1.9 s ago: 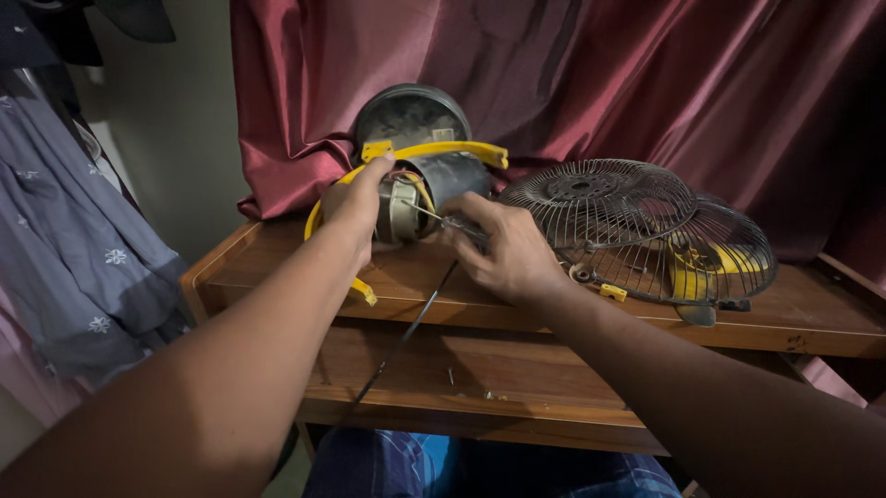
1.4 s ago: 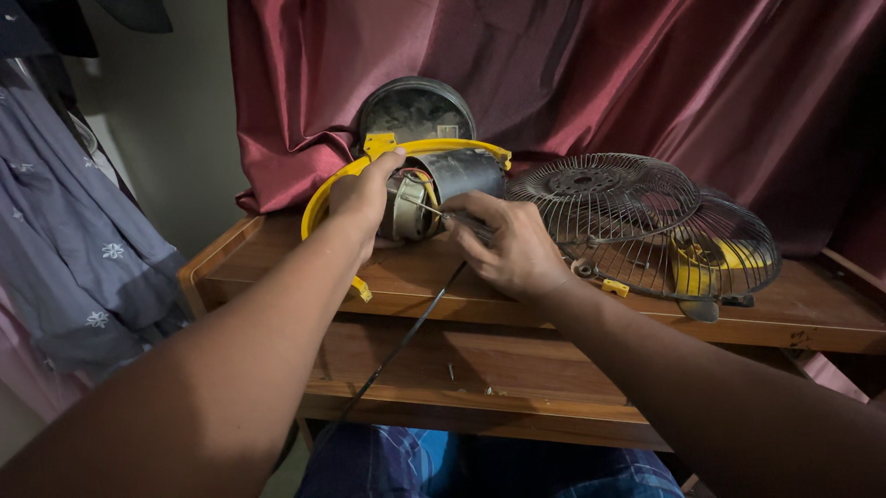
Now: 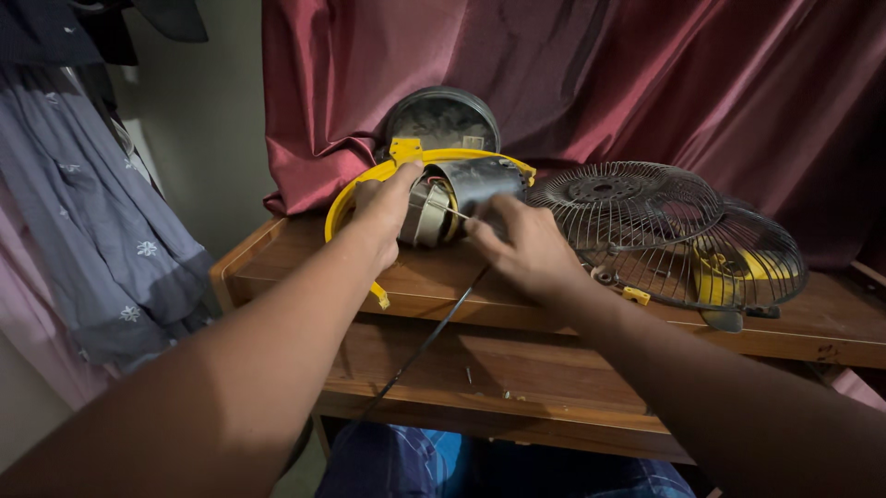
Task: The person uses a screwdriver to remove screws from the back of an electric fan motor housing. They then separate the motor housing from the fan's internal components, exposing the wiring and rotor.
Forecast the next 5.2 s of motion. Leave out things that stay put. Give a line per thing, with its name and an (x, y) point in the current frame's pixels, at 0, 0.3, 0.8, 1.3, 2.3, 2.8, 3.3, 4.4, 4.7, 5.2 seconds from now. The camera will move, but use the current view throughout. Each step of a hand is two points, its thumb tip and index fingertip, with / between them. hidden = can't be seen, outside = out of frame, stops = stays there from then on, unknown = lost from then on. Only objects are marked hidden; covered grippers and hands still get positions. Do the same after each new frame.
left hand: (418, 162)/(409, 176) (416, 159)/(401, 178) (430, 170)/(429, 174) (429, 170)/(420, 183) (430, 168)/(410, 175) (430, 171)/(414, 177) (431, 170)/(422, 180) (440, 174)/(427, 179) (439, 170)/(422, 173) (433, 175)/(427, 169)
right hand: (472, 226)/(484, 224) (470, 228)/(477, 233) (477, 224)/(477, 210) (470, 222)/(466, 206) (472, 224)/(471, 210) (471, 210)/(472, 225) (469, 223)/(472, 210) (477, 216)/(483, 230) (472, 222)/(478, 220) (476, 218)/(482, 228)

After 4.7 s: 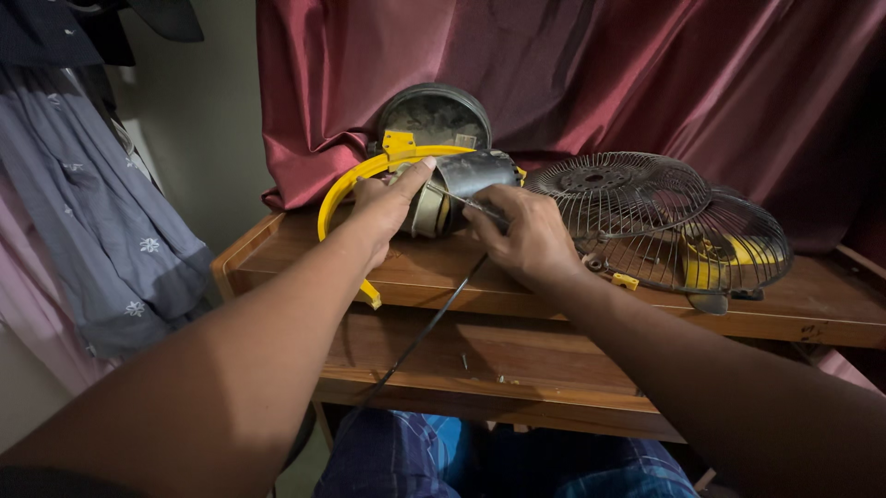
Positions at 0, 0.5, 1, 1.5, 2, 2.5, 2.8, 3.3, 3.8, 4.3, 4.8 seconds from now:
screwdriver: (471, 203) (469, 204) (474, 204) (467, 207) (475, 200) (462, 216) (458, 217) (457, 215) (461, 207) (463, 212) (466, 213)
left hand: (432, 162)/(417, 166) (427, 167)/(422, 162) (428, 158)/(424, 171) (435, 170)/(430, 161) (428, 160)/(417, 155) (410, 148)/(423, 163) (409, 147)/(419, 164) (417, 147)/(424, 165) (404, 145)/(383, 168) (404, 153)/(362, 190) (400, 157)/(364, 187)
right hand: (466, 212)/(472, 211) (470, 208)/(477, 218) (473, 213)/(481, 200) (467, 212)/(479, 208) (483, 198)/(480, 208) (471, 224)/(474, 219) stops

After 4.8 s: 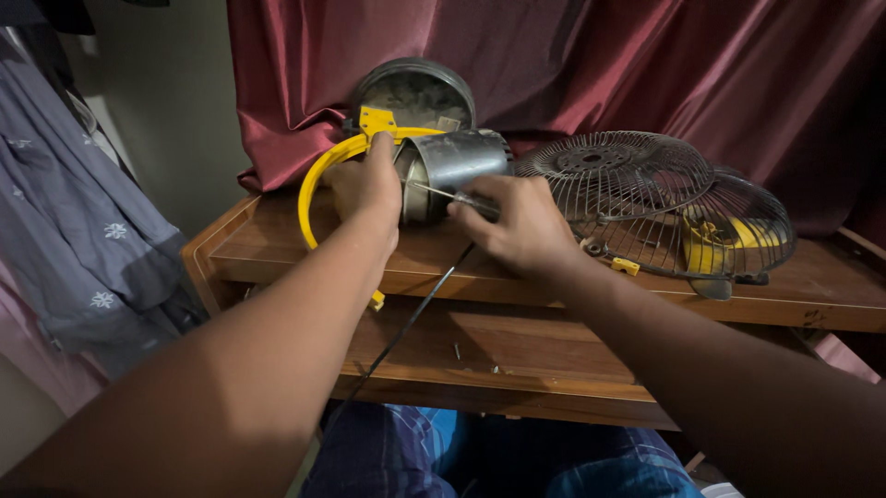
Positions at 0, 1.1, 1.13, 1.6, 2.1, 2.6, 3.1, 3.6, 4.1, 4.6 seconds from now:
left hand: (385, 135)/(348, 169) (386, 135)/(356, 162) (386, 135)/(356, 162) (387, 133)/(362, 151) (388, 118)/(363, 136) (388, 120)/(376, 134) (384, 131)/(376, 135) (394, 124)/(378, 130) stops
right hand: (460, 210)/(464, 196) (462, 206)/(466, 205) (462, 205)/(464, 202) (465, 209)/(471, 212) (464, 202)/(470, 185) (454, 212)/(469, 198) (452, 197)/(453, 180) (459, 191)/(459, 197) (455, 204)/(445, 173) (454, 198)/(455, 191)

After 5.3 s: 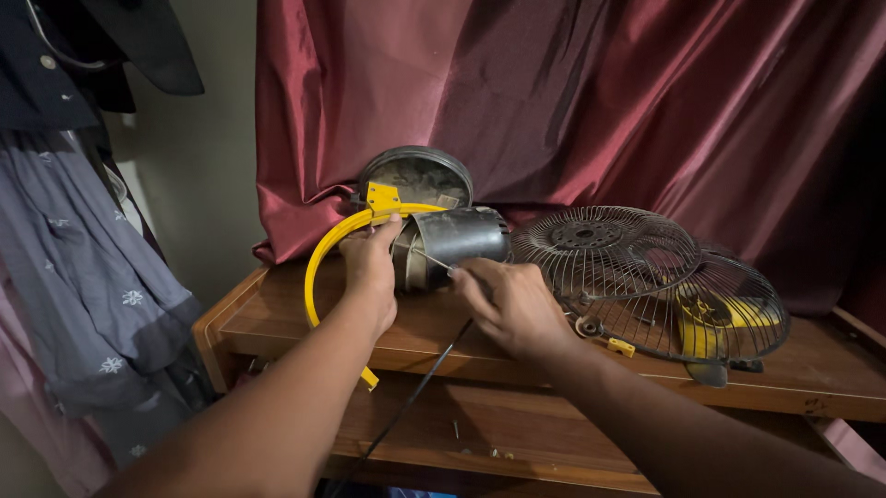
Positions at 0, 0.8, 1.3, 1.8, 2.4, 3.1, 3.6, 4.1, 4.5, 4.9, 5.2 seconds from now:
screwdriver: (453, 271) (459, 268) (459, 264) (457, 261) (493, 240) (529, 219) (573, 218) (582, 214) (501, 237) (474, 257) (481, 250)
metal fan motor: (410, 257) (414, 260) (414, 260) (413, 258) (398, 254) (386, 246) (376, 244) (388, 246) (395, 251) (387, 246) (387, 234)
black motor housing: (462, 242) (465, 244) (467, 242) (468, 241) (450, 249) (447, 254) (481, 236) (506, 213) (467, 227) (454, 232) (455, 235)
left hand: (397, 216)/(386, 213) (404, 214)/(385, 214) (401, 219)/(399, 212) (399, 214)/(392, 214) (373, 208)/(372, 217) (365, 208)/(366, 212) (326, 215)/(345, 214) (340, 212)/(356, 215) (354, 216)/(374, 212) (341, 220)/(360, 209) (334, 207)/(361, 209)
right hand: (461, 279)/(462, 277) (461, 272)/(462, 266) (462, 285)/(461, 257) (463, 275)/(462, 255) (454, 265)/(499, 229) (451, 293)/(507, 228) (482, 257)/(558, 221) (489, 246)/(583, 220) (476, 269)/(512, 239) (465, 278)/(482, 248) (464, 279)/(482, 245)

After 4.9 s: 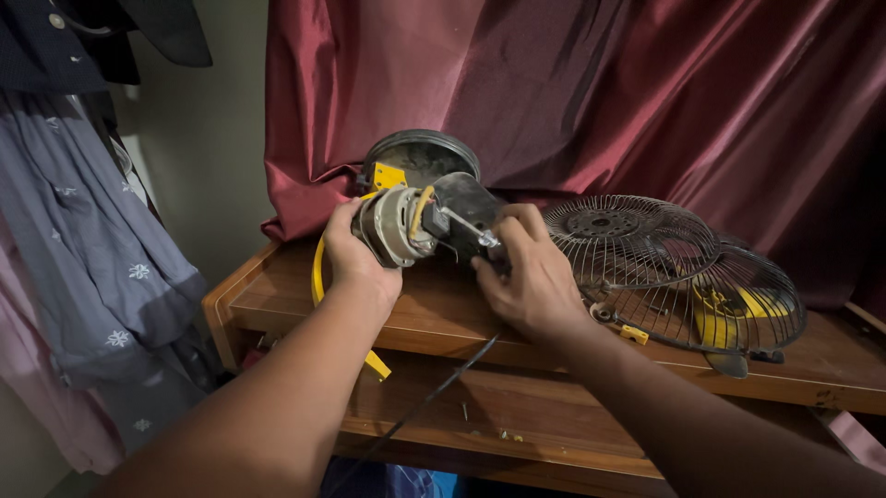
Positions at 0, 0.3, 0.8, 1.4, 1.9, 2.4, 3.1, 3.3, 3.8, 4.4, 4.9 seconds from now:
screwdriver: (486, 239) (494, 232) (505, 214) (503, 218) (472, 234) (498, 210) (480, 223) (466, 235) (448, 250) (448, 240) (443, 251)
metal fan motor: (396, 227) (397, 215) (400, 223) (411, 231) (420, 235) (442, 230) (410, 241) (404, 237) (403, 237) (413, 244) (412, 247)
left hand: (350, 199)/(370, 189) (344, 185)/(370, 189) (345, 184)/(374, 179) (358, 189)/(386, 182) (375, 186)/(401, 184) (401, 185)/(420, 187) (375, 194)/(384, 196) (367, 194)/(378, 193) (367, 194)/(378, 194) (384, 196)/(388, 197) (386, 198)/(385, 201)
right hand: (476, 261)/(494, 231) (475, 261)/(494, 227) (466, 253)/(507, 197) (490, 254)/(495, 207) (429, 286)/(463, 215) (434, 258)/(485, 215) (472, 231)/(478, 248) (480, 240)/(472, 241) (446, 260)/(446, 237) (459, 243)/(473, 233) (447, 263)/(456, 233)

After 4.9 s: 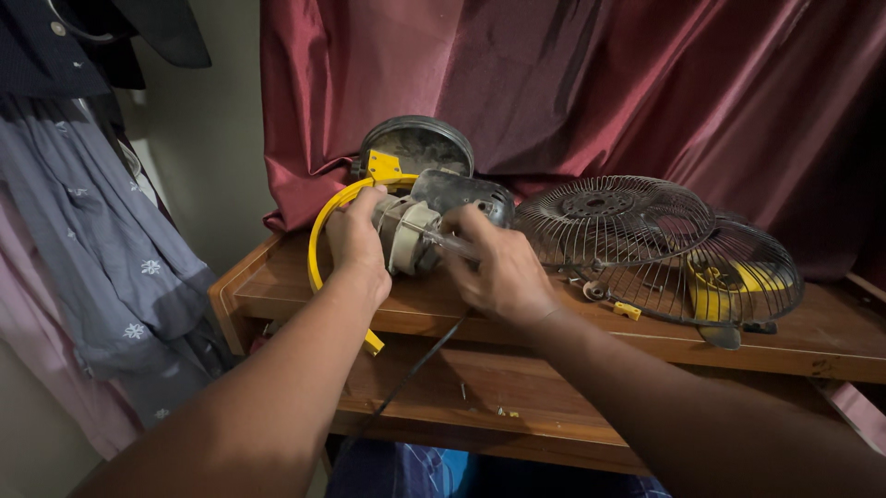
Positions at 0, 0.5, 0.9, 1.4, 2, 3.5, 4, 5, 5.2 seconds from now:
screwdriver: (435, 237) (436, 238) (443, 237) (443, 239) (442, 239) (447, 240) (455, 236) (457, 230) (458, 228)
left hand: (378, 187)/(377, 190) (376, 187)/(378, 188) (376, 186)/(377, 186) (376, 187)/(378, 187) (376, 187)/(378, 187) (355, 195)/(373, 192) (353, 203)/(375, 194) (385, 177)/(401, 188) (367, 183)/(379, 182)
right hand: (440, 249)/(448, 218) (450, 250)/(466, 237) (455, 241)/(462, 240) (455, 235)/(466, 246) (452, 239)/(462, 243) (450, 248)/(465, 239) (422, 266)/(459, 231) (415, 267)/(456, 233) (419, 252)/(454, 225)

